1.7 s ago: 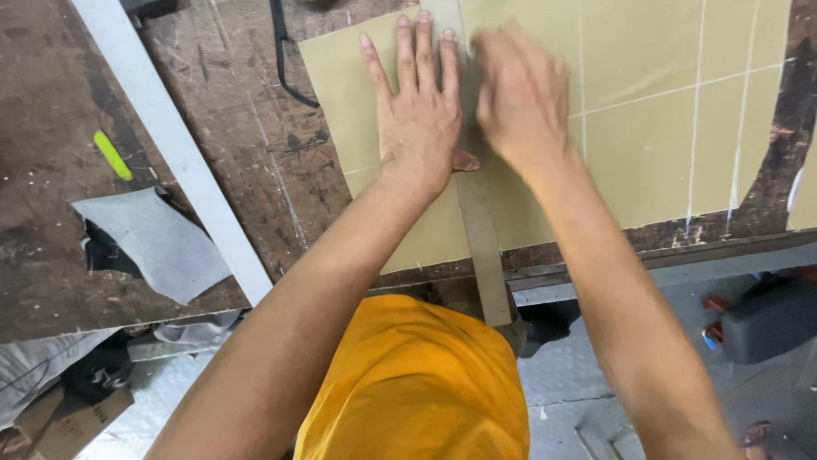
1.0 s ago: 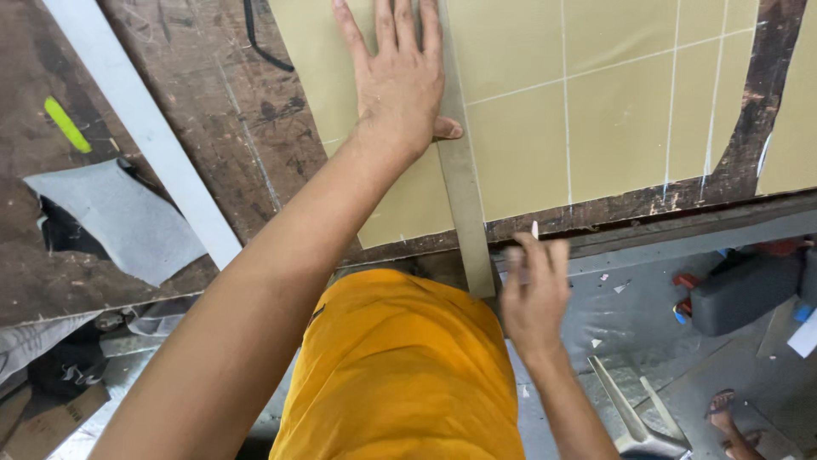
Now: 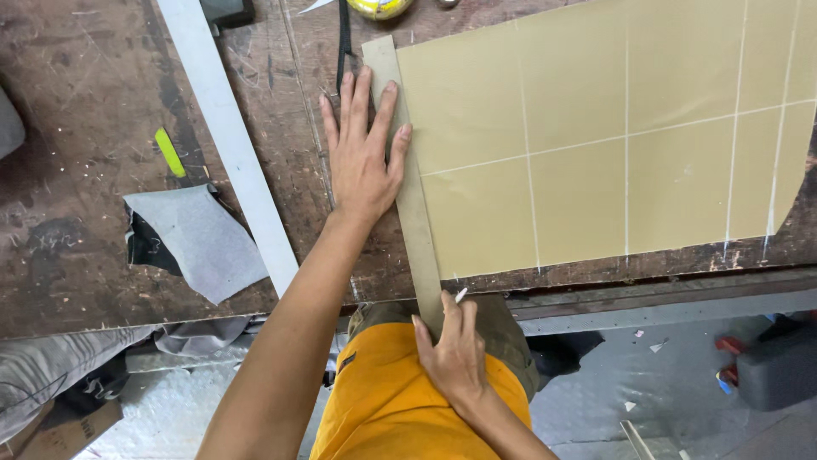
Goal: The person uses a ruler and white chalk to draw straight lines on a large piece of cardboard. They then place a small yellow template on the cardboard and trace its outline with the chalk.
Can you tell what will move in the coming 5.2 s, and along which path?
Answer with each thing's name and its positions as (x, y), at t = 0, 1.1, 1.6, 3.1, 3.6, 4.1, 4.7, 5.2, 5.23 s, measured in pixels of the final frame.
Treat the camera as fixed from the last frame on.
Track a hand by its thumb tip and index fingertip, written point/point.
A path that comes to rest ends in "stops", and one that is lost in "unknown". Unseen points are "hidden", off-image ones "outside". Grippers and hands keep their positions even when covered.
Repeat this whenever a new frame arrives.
short metal ruler: (408, 192) (418, 187) (420, 190) (801, 43) (555, 129) (652, 148) outside outside outside
white chalk marker: (460, 296) (465, 297) (468, 299) (782, 229) (579, 280) (661, 307) outside hidden hidden
yellow tape measure: (379, 4) (379, 4) (379, 4) (379, 4) (379, 4) outside outside stops
left hand: (406, 131)/(393, 84) (421, 131)/(415, 85) (421, 133)/(409, 87) (390, 122)/(381, 86) (380, 133)/(376, 102) (406, 33)/outside (520, 85)/(520, 11) (593, 122)/(572, 76) (590, 127)/(566, 84)
right hand: (419, 322)/(448, 293) (423, 319)/(454, 293) (431, 321)/(455, 298) (743, 222)/(787, 207) (536, 297)/(570, 275) (601, 300)/(641, 287) outside outside outside

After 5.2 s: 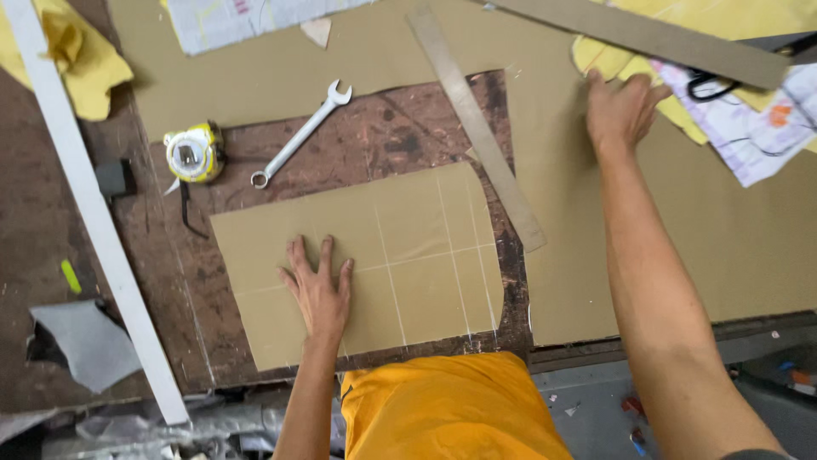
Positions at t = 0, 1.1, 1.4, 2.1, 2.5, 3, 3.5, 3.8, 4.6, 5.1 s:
white chalk marker: hidden hidden hidden (498, 269) (516, 262) (490, 249) stops
small yellow oval template: (605, 59) (597, 68) (613, 81) (442, 257) (446, 254) stops
left hand: (349, 268)/(329, 243) (334, 291)/(315, 268) (334, 292)/(313, 270) (443, 286)/(424, 246) (449, 286)/(427, 243) (448, 289)/(426, 237) (444, 294)/(426, 236) (444, 295)/(428, 235) stops
right hand: (592, 82)/(631, 87) (587, 74)/(622, 68) (621, 107)/(630, 99) (475, 288)/(483, 290) (496, 285)/(497, 270) (478, 284)/(477, 252) stops

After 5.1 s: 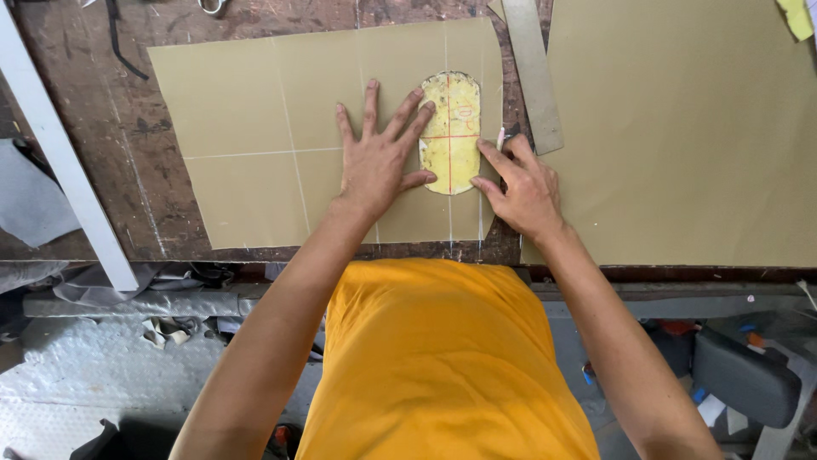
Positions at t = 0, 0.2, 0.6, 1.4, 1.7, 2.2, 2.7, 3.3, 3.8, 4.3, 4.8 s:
white chalk marker: (500, 138) (499, 139) (500, 139) (498, 137) (496, 140) (497, 142) (498, 143) (500, 141) (498, 142) (499, 137) (630, 140)
left hand: (432, 187)/(430, 105) (430, 187)/(430, 99) (427, 185)/(440, 87) (421, 184)/(431, 94) (421, 192)/(429, 99) (422, 193)/(430, 100) (424, 196)/(429, 102) (435, 186)/(443, 109) (433, 184)/(446, 106) (431, 159)/(456, 105) (440, 157)/(456, 105)
right hand: (474, 185)/(481, 144) (474, 185)/(481, 145) (474, 185)/(481, 144) (475, 186)/(479, 140) (474, 188)/(477, 143) (473, 190)/(477, 146) (474, 190)/(479, 146) (475, 189)/(480, 146) (474, 190)/(479, 147) (474, 186)/(477, 142) (606, 143)/(598, 140)

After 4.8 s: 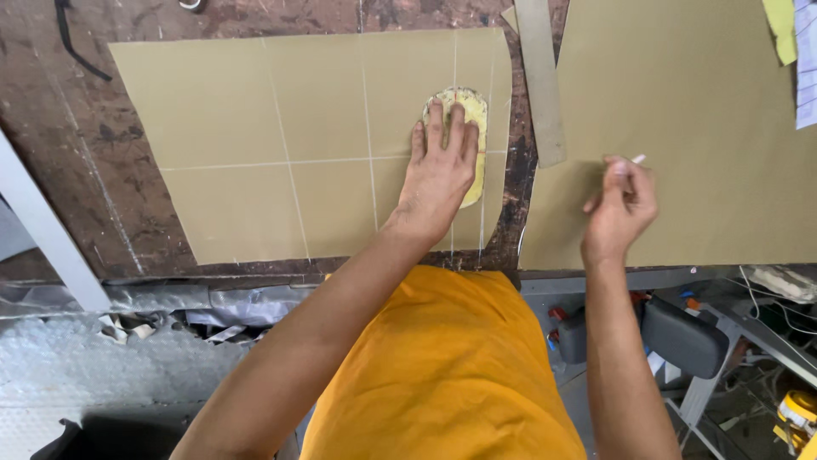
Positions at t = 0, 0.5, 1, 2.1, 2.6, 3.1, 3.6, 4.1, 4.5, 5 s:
white chalk marker: (634, 161) (577, 50) (466, 78) (743, 161) (772, 221) (774, 214) (796, 227) outside outside (777, 261)
left hand: (447, 170)/(466, 119) (447, 178)/(469, 121) (451, 175)/(472, 111) (566, 186)/(571, 153) (790, 240)/(776, 220) (769, 242)/(771, 214) (810, 256)/(799, 224) outside outside (769, 288)/(781, 261)
right hand: (612, 162)/(603, 158) (573, 66)/(569, 33) (474, 79)/(462, 71) (765, 178)/(755, 162) (786, 236)/(776, 221) (782, 221)/(769, 208) (816, 231)/(814, 226) outside outside (780, 256)/(773, 259)

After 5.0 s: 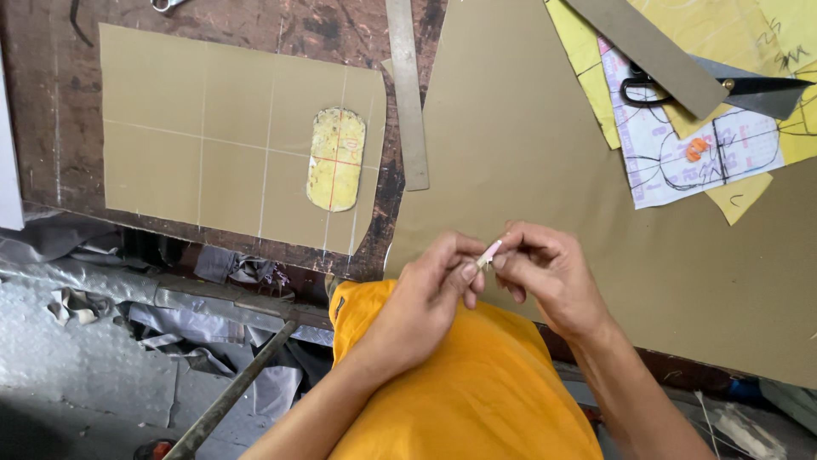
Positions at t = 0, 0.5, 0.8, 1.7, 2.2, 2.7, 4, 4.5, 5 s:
white chalk marker: (488, 254) (457, 255) (441, 252) (458, 256) (451, 250) (454, 225) (474, 225) (478, 228) (468, 230)
tiny white marker fragment: hidden hidden (482, 250) (458, 206) stops
left hand: (471, 272)/(486, 252) (440, 268)/(458, 240) (426, 263)/(443, 241) (443, 272)/(455, 247) (439, 269)/(445, 223) (439, 241)/(437, 218) (465, 238)/(468, 226) (467, 237)/(470, 226) (462, 245)/(463, 238)
right hand: (498, 254)/(493, 257) (475, 258)/(467, 262) (473, 250)/(468, 258) (470, 264)/(464, 267) (471, 260)/(467, 239) (465, 240)/(456, 220) (490, 238)/(484, 228) (493, 236)/(484, 223) (482, 244)/(477, 234)

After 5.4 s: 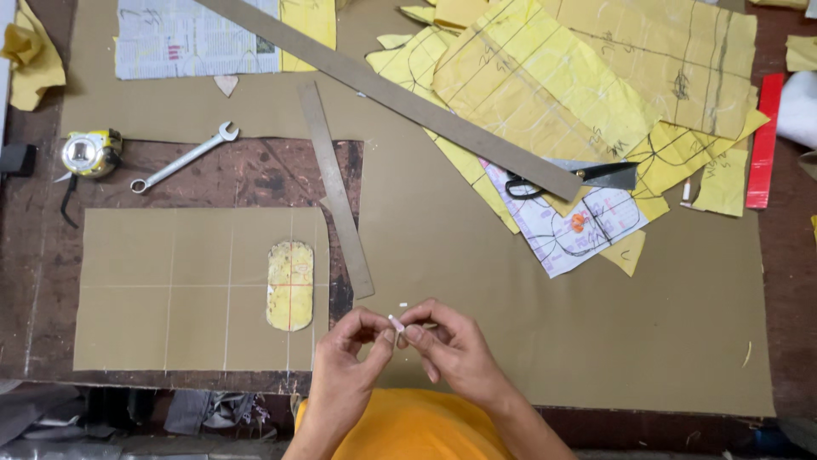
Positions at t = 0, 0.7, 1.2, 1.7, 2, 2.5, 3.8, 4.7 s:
white chalk marker: (396, 325) (398, 322) (403, 320) (398, 324) (395, 330) (400, 323) (408, 343) (407, 355)
left hand: (391, 336)/(390, 335) (391, 332)/(395, 321) (395, 327)/(399, 322) (393, 337)/(391, 333) (392, 342)/(392, 341) (392, 340)/(393, 341) (386, 366)/(385, 363) (379, 377)/(380, 374)
right hand: (408, 332)/(401, 327) (410, 329)/(406, 321) (418, 325)/(410, 316) (409, 331)/(407, 323) (410, 336)/(404, 332) (414, 332)/(406, 323) (412, 349)/(400, 328) (417, 353)/(413, 344)

